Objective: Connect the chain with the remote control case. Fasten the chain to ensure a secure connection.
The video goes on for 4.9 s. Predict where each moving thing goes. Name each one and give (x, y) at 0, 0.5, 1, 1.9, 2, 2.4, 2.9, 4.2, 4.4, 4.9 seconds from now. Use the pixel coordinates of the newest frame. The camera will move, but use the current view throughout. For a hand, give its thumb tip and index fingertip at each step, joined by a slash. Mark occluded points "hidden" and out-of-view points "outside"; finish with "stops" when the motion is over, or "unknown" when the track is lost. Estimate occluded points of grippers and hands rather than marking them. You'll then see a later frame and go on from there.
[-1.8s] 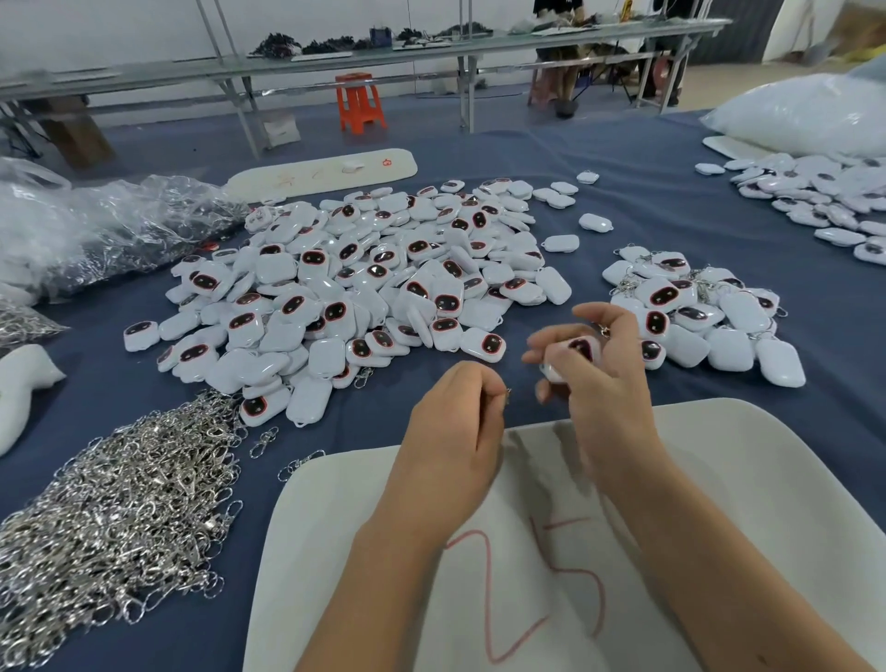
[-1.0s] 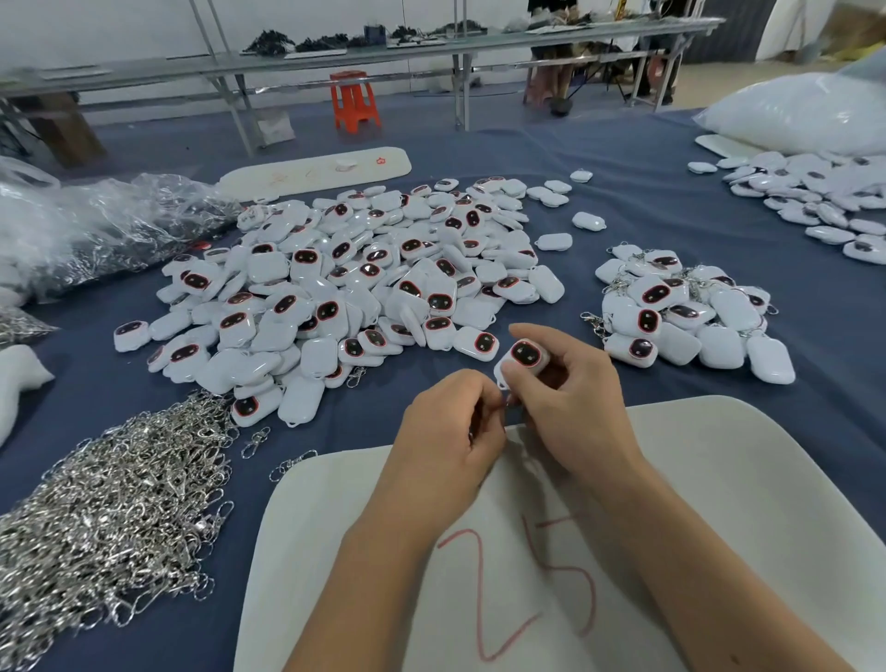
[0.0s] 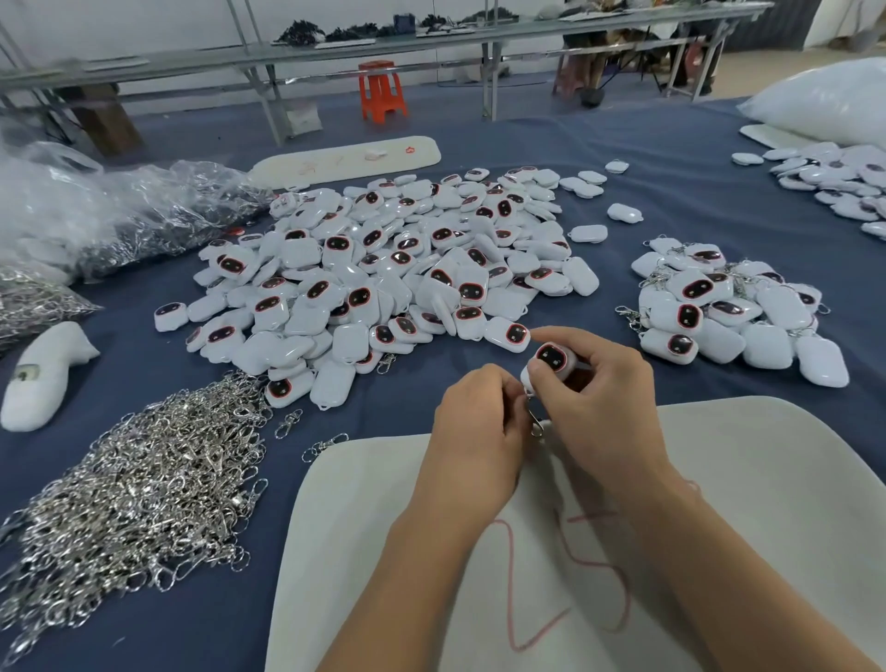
white remote case with dark red button panel: (548, 364) (545, 365) (545, 359) (543, 354) (545, 353) (539, 358) (537, 358) (542, 352) (544, 354) (542, 347)
silver keychain clasp: (536, 425) (535, 425) (524, 397) (518, 407) (517, 409) (514, 413) (515, 413) (499, 365) (491, 374) (489, 363)
left hand: (511, 395)/(518, 406) (509, 388)/(512, 399) (510, 386)/(515, 402) (498, 394)/(515, 385) (503, 392)/(516, 385) (508, 395)/(515, 394) (524, 395)/(508, 377) (502, 368)/(508, 369) (493, 375)/(497, 383) (504, 362)/(512, 358)
right hand: (538, 362)/(527, 337) (536, 363)/(528, 338) (532, 359)/(525, 334) (529, 353)/(528, 328) (532, 352)/(531, 327) (524, 359)/(523, 334) (527, 360)/(524, 337) (536, 346)/(535, 331) (530, 349)/(534, 335) (539, 342)/(536, 322)

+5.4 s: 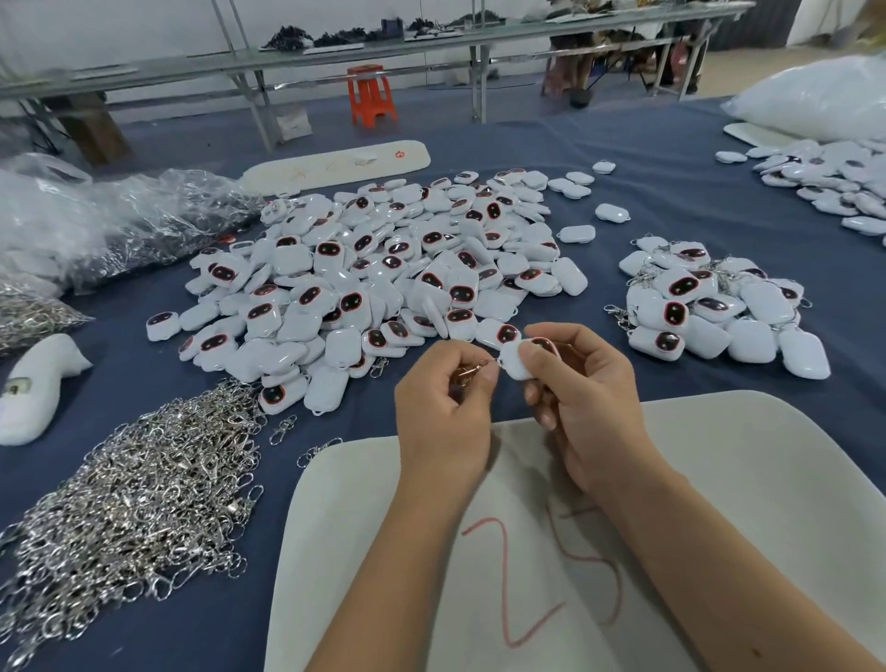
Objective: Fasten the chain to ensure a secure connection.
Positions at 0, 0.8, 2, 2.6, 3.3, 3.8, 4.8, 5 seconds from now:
white remote case with dark red button panel: (526, 358) (529, 347) (728, 357) stops
white remote case with dark red button panel: (498, 334) (498, 334) (485, 328) (447, 354) hidden hidden hidden hidden
silver keychain clasp: (377, 369) (377, 369) hidden hidden (490, 363) (494, 360) (497, 367) (498, 367)
left hand: (489, 367)/(494, 374) (481, 367)/(489, 369) (379, 378)/(377, 369) (372, 375)/(373, 366) (482, 365)/(487, 362) (485, 366)/(493, 359) (485, 366)/(495, 366) (485, 367)/(496, 368)
right hand: (520, 351)/(523, 340) (519, 355)/(528, 326) (472, 378)/(464, 325) (454, 358)/(431, 346) (497, 369)/(485, 356) (504, 356)/(501, 360) (507, 362)/(498, 358) (505, 363)/(495, 361)

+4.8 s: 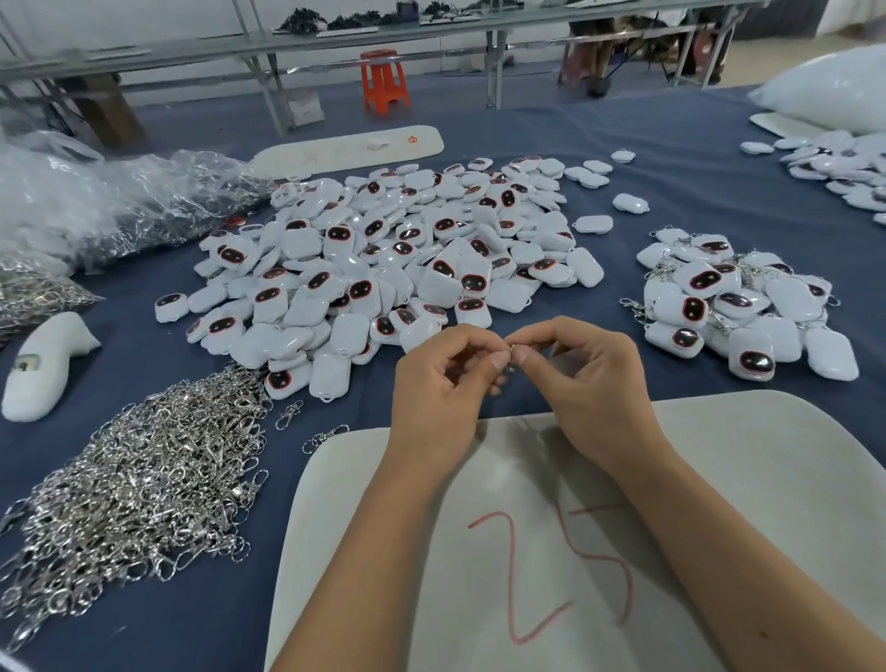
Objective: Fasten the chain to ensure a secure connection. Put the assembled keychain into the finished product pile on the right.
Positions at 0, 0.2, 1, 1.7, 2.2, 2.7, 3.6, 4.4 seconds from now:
white remote case with dark red button panel: hidden hidden hidden hidden hidden hidden (562, 321) (563, 344)
silver keychain clasp: (509, 358) (510, 357) (511, 352) (510, 363) (509, 367) (519, 356) (521, 362) (529, 378)
left hand: (497, 356)/(507, 356) (496, 357)/(508, 358) (497, 351)/(513, 356) (499, 348)/(513, 359) (492, 355)/(502, 366) (499, 343)/(513, 356) (497, 358)/(511, 366) (513, 367)/(527, 380)
right hand: (519, 352)/(510, 349) (517, 354)/(507, 351) (517, 349)/(510, 349) (518, 353)/(509, 359) (522, 355)/(510, 355) (528, 350)/(517, 356) (545, 327)/(562, 306) (561, 343)/(544, 337)

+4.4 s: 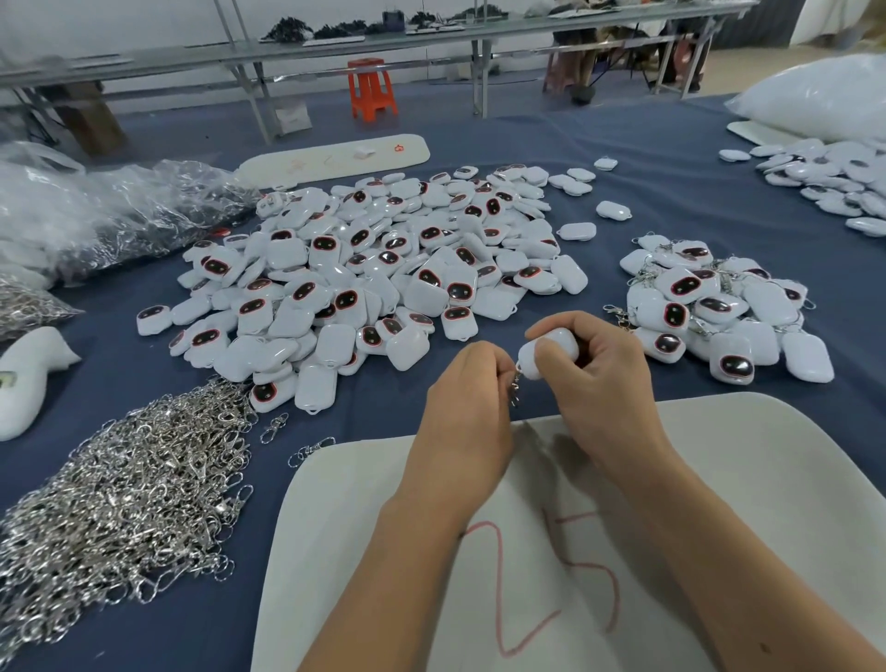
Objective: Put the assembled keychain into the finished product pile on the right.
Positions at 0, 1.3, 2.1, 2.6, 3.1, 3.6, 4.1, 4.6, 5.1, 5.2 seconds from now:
white remote case with dark red button panel: (547, 352) (535, 357) (534, 342) (530, 356) (531, 347) (529, 353) (525, 346) (524, 357) (525, 340) (524, 340)
silver keychain clasp: (514, 388) (500, 384) (500, 380) (499, 371) (492, 366) (482, 365) (480, 358) (486, 369) (488, 348) (489, 349)
left hand: (498, 376)/(512, 389) (486, 378)/(497, 360) (494, 357)/(502, 359) (485, 361)/(487, 371) (494, 368)/(498, 368) (479, 368)/(490, 372) (480, 363)/(493, 360) (473, 370)/(484, 371) (481, 360)/(495, 350) (487, 358)/(498, 348)
right hand: (545, 351)/(528, 346) (534, 354)/(518, 348) (539, 334)/(516, 329) (533, 347)/(533, 344) (536, 338)/(530, 334) (534, 342)/(530, 339) (534, 333)/(524, 331) (531, 347)/(528, 343) (535, 330)/(522, 327) (532, 330)/(520, 325)

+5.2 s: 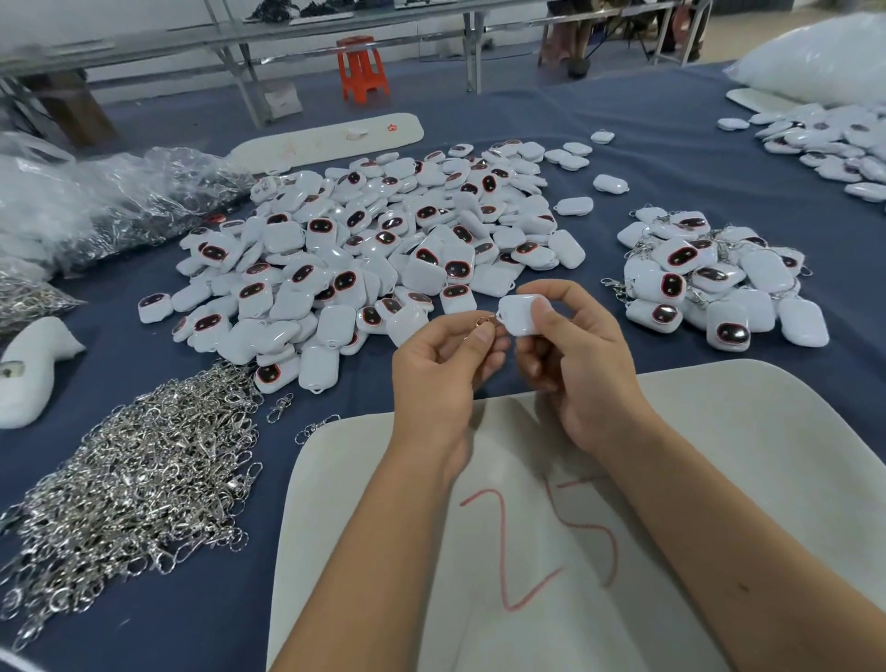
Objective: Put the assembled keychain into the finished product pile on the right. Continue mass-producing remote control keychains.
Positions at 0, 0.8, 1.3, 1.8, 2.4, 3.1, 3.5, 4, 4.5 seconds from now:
white remote case with dark red button panel: (522, 313) (558, 307) hidden hidden hidden hidden hidden hidden hidden
silver keychain clasp: (487, 323) (508, 332) hidden hidden hidden hidden hidden hidden hidden
white remote case with dark red button panel: (318, 367) (318, 367) (318, 367) (313, 365) (306, 363) (458, 350) (531, 294) (532, 340) (526, 353)
silver keychain clasp: (317, 428) (317, 428) (317, 428) (317, 428) (317, 428) (317, 428) (317, 428) (465, 351) (481, 350)
left hand: (486, 333)/(496, 322) (513, 334)/(526, 332) (553, 305)/(563, 307) (353, 342)/(358, 342) (257, 404)/(275, 373) (431, 345)/(434, 352) (439, 376)/(477, 340) (467, 354)/(462, 356) (467, 349)/(459, 347)
right hand: (530, 304)/(517, 299) (570, 288)/(572, 293) (613, 296)/(671, 242) (399, 391)/(396, 396) (303, 399)/(313, 406) (450, 375)/(432, 337) (549, 289)/(522, 292) (488, 331)/(478, 324) (487, 331)/(484, 344)

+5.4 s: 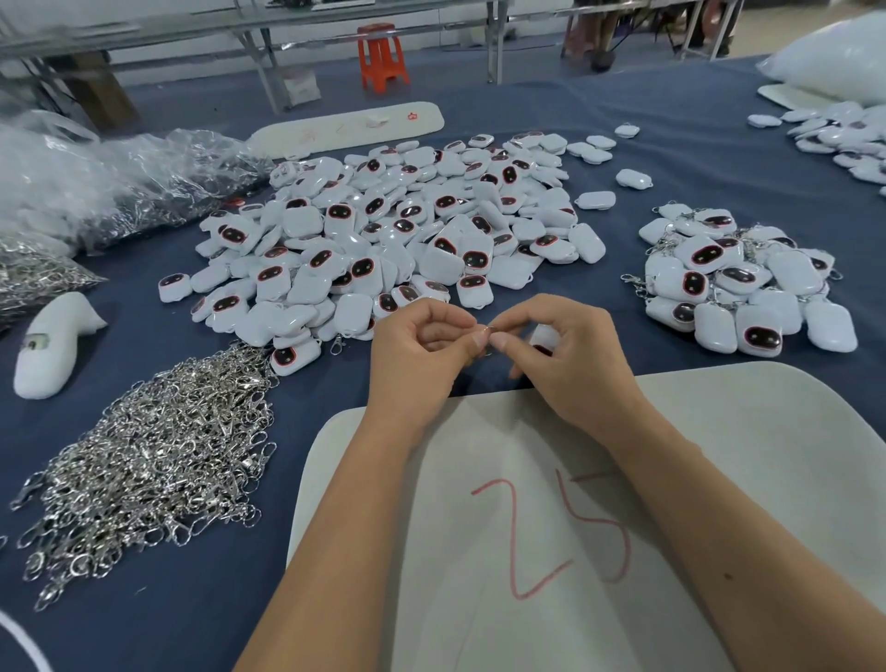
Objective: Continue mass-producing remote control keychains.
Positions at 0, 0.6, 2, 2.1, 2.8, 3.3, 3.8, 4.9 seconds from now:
white remote case with dark red button panel: (544, 339) (544, 344) (547, 336) (547, 334) (549, 336) (564, 330) hidden (545, 341)
silver keychain clasp: (486, 342) (499, 339) (498, 339) (497, 339) (501, 348) (507, 355) (490, 356) (492, 336)
left hand: (480, 338)/(470, 329) (490, 335)/(492, 332) (484, 328)/(497, 333) (485, 328)/(498, 332) (476, 323)/(487, 326) (513, 369)/(503, 345) (495, 357)/(486, 350) (476, 328)/(485, 327)
right hand: (497, 337)/(494, 334) (505, 319)/(498, 329) (510, 328)/(502, 331) (511, 328)/(503, 331) (515, 329)/(506, 334) (542, 318)/(521, 313) (503, 347)/(487, 346) (503, 338)/(491, 336)

